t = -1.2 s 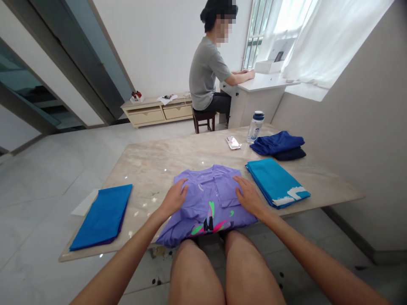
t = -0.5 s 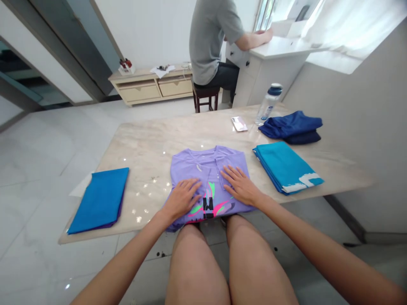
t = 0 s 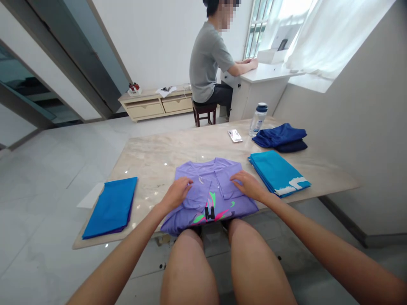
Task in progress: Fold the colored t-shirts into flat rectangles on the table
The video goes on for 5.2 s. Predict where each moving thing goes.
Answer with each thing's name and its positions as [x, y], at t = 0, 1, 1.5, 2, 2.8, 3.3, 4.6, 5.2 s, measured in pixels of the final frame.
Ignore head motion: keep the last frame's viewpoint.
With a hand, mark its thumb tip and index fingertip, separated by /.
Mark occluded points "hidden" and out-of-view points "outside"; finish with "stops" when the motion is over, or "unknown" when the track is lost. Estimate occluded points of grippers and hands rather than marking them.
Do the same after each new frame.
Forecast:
lavender printed t-shirt: [209, 193] [207, 195] [208, 197] [204, 186] [203, 198] [203, 196] [198, 188] [200, 193]
left hand: [193, 187]/[195, 186] [186, 205]/[193, 197] [180, 175]/[175, 172] [171, 149]/[168, 149] [164, 231]/[165, 231] [183, 189]/[181, 178] [167, 197]/[169, 198] [161, 210]/[162, 209]
right hand: [233, 183]/[229, 182] [241, 179]/[236, 176] [231, 168]/[232, 161] [220, 136]/[223, 136] [253, 213]/[254, 216] [218, 184]/[216, 174] [223, 184]/[222, 186] [241, 190]/[238, 192]

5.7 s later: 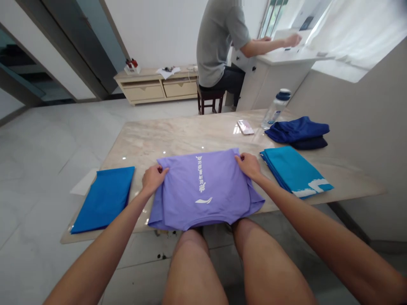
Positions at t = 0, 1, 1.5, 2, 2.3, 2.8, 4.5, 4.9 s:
lavender printed t-shirt: [203, 188] [209, 188] [200, 186] [220, 197] [212, 195] [201, 195] [200, 191] [196, 196]
left hand: [167, 168]/[162, 172] [190, 185]/[195, 185] [257, 190]/[248, 183] [269, 208]/[266, 212] [238, 204]/[232, 203] [194, 211]/[194, 209] [175, 210]/[176, 203] [174, 210]/[174, 202]

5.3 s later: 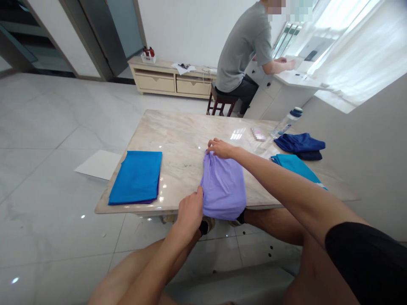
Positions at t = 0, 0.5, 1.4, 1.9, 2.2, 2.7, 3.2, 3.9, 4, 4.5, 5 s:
lavender printed t-shirt: [223, 185] [221, 184] [223, 183] [242, 159] [246, 154] [231, 181] [223, 182] [231, 181] [236, 180] [319, 138] [306, 170]
left hand: [198, 202]/[201, 195] [197, 199]/[198, 196] [219, 175]/[212, 179] [230, 152]/[216, 153] [227, 152]/[214, 149] [209, 171]/[200, 175] [221, 194]/[220, 179] [202, 186]/[197, 184] [201, 186]/[197, 183] [212, 181]/[205, 173] [215, 183]/[207, 177]
right hand: [214, 155]/[208, 155] [209, 144]/[208, 143] [234, 181]/[242, 185] [265, 147]/[259, 151] [275, 138]/[269, 144] [244, 154]/[244, 152] [223, 181]/[218, 168] [239, 167]/[240, 164] [244, 165]/[245, 162] [344, 125]/[354, 120] [329, 184]/[335, 184]

